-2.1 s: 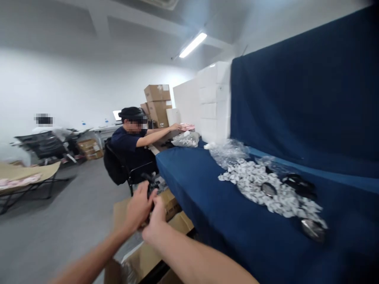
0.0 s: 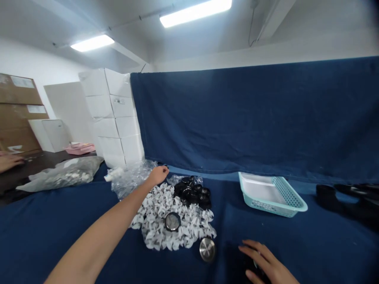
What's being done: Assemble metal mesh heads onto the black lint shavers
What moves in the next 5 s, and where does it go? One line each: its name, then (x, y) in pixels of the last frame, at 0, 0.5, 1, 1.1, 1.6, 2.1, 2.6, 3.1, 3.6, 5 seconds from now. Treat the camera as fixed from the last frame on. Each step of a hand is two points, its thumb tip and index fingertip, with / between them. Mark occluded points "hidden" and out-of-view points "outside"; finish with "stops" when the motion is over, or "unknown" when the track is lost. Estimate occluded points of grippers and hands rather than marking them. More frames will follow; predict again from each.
black lint shaver: (244, 269) (244, 269) (244, 269) (244, 269) (246, 282) (245, 283) outside outside outside outside
white three-blade rotor: (253, 256) (253, 256) (253, 256) (253, 256) (252, 253) (249, 251) (246, 252) (244, 250) (244, 250) (251, 236)
black-rimmed metal mesh head: (166, 168) (166, 167) (181, 175) (181, 178) hidden hidden hidden hidden hidden hidden
left hand: (171, 174)/(169, 171) (171, 168)/(170, 166) (184, 183)/(185, 178) (186, 183)/(187, 179) (183, 217)/(184, 215) (238, 259)/(241, 249) (252, 252)/(255, 258) (250, 249)/(257, 261) (260, 252)/(261, 258) (260, 239)/(265, 233)

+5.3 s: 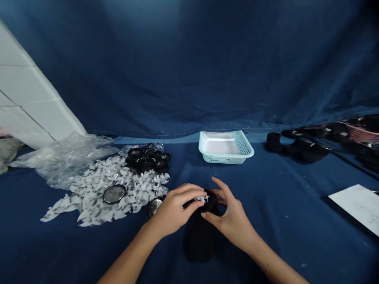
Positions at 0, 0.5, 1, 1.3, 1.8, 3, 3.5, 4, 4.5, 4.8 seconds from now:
black lint shaver: (201, 229) (201, 229) (201, 229) (201, 228) (202, 231) (205, 229) (210, 218) (205, 221) (201, 221) (206, 222)
black-rimmed metal mesh head: hidden hidden hidden hidden hidden hidden (146, 159) (158, 170) (195, 189) (199, 195)
left hand: (200, 201)/(209, 195) (198, 195)/(201, 197) (199, 197)/(201, 201) (199, 201)/(203, 204) (194, 198)/(204, 205) (187, 201)/(197, 219) (152, 158)/(150, 154) (164, 159)/(162, 168) (196, 197)/(187, 194) (202, 210)/(197, 197)
right hand: (206, 213)/(212, 178) (207, 214)/(212, 178) (207, 213)/(213, 177) (208, 212)/(213, 177) (207, 217)/(211, 178) (209, 216)/(211, 176) (216, 209)/(214, 179) (205, 213)/(206, 182) (202, 213)/(202, 191) (202, 214)/(203, 188)

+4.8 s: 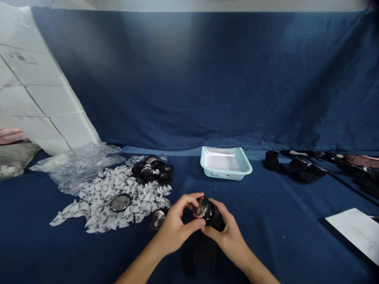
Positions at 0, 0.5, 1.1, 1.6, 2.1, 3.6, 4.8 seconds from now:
black lint shaver: (206, 235) (218, 239) (223, 244) (223, 245) (221, 238) (218, 220) (215, 243)
white three-blade rotor: (206, 211) (209, 207) (217, 223) (217, 226) (214, 215) (208, 215) hidden
black-rimmed metal mesh head: (201, 208) (190, 201) (193, 241) (193, 240) (193, 234) (198, 211) (199, 214)
left hand: (203, 222)/(199, 210) (187, 202)/(189, 186) (197, 249)/(208, 221) (200, 248)/(214, 215) (199, 240)/(210, 210) (200, 225)/(197, 196) (206, 226)/(202, 199)
right hand: (203, 227)/(205, 202) (219, 214)/(209, 207) (232, 230)/(218, 204) (228, 227)/(213, 204) (224, 213)/(208, 211) (221, 215)/(218, 196) (213, 210)/(203, 207)

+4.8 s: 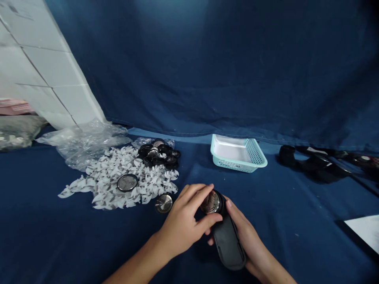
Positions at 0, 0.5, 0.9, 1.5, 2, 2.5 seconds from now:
black lint shaver: (226, 233) (222, 213) (221, 214) (229, 208) (217, 212) (224, 209)
black-rimmed metal mesh head: (211, 203) (208, 205) (203, 207) (213, 201) (202, 209) (210, 203)
left hand: (218, 215)/(215, 187) (212, 197)/(208, 203) (205, 189)/(209, 199) (218, 214)/(214, 191) (206, 191)/(203, 225) (214, 216)/(213, 190)
right hand: (227, 200)/(212, 195) (221, 221)/(229, 195) (219, 226)/(224, 202) (227, 214)/(233, 191) (224, 223)/(219, 217) (223, 220)/(229, 199)

